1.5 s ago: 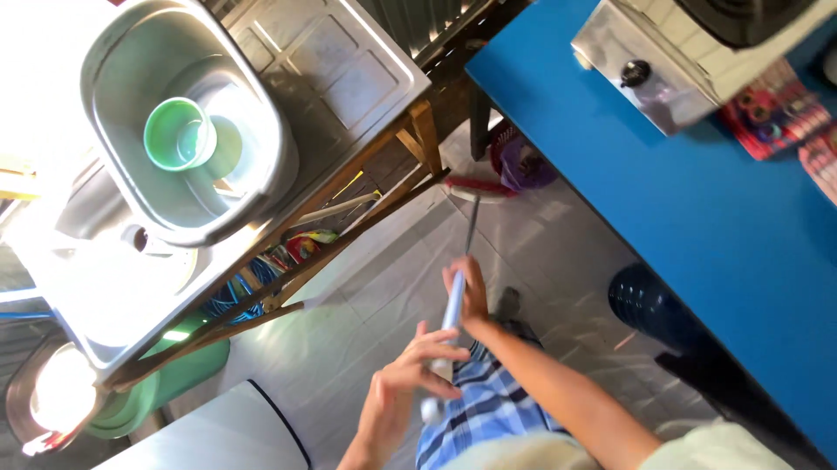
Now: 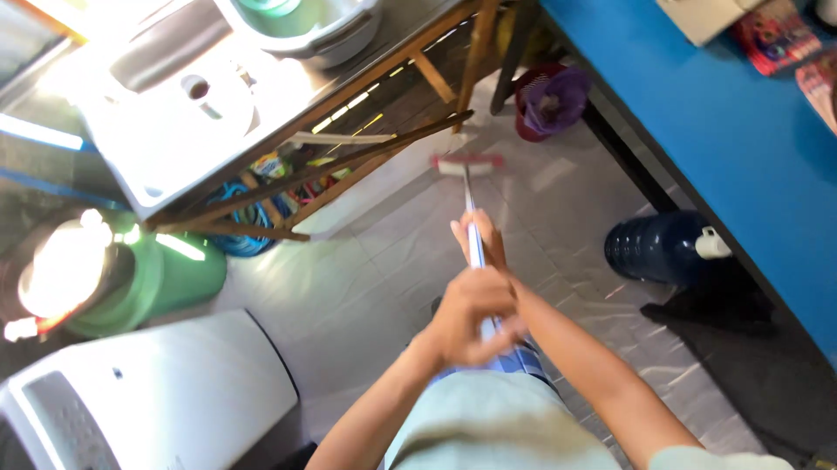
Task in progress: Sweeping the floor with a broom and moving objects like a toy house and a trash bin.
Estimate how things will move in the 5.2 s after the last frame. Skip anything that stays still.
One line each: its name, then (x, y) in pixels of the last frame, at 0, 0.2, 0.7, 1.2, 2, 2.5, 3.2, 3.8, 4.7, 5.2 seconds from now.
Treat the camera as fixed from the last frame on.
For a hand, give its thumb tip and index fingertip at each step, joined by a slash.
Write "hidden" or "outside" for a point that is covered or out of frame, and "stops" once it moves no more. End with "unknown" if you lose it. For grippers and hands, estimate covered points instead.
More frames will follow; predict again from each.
broom with red head and white handle: (471, 206) (427, 203) (353, 257) (343, 268) (323, 286) (318, 367) (242, 456) (154, 413) outside outside
left hand: (518, 329)/(506, 324) (453, 291)/(442, 297) (430, 319)/(426, 329) (419, 331)/(416, 339) (382, 341)/(385, 346) outside outside outside outside outside
right hand: (458, 233)/(468, 228) (424, 242)/(423, 218) (377, 295)/(382, 287) (363, 293)/(371, 288) (359, 312)/(348, 299) (373, 388)/(368, 379) (314, 443)/(309, 432) (236, 417)/(232, 404) outside outside

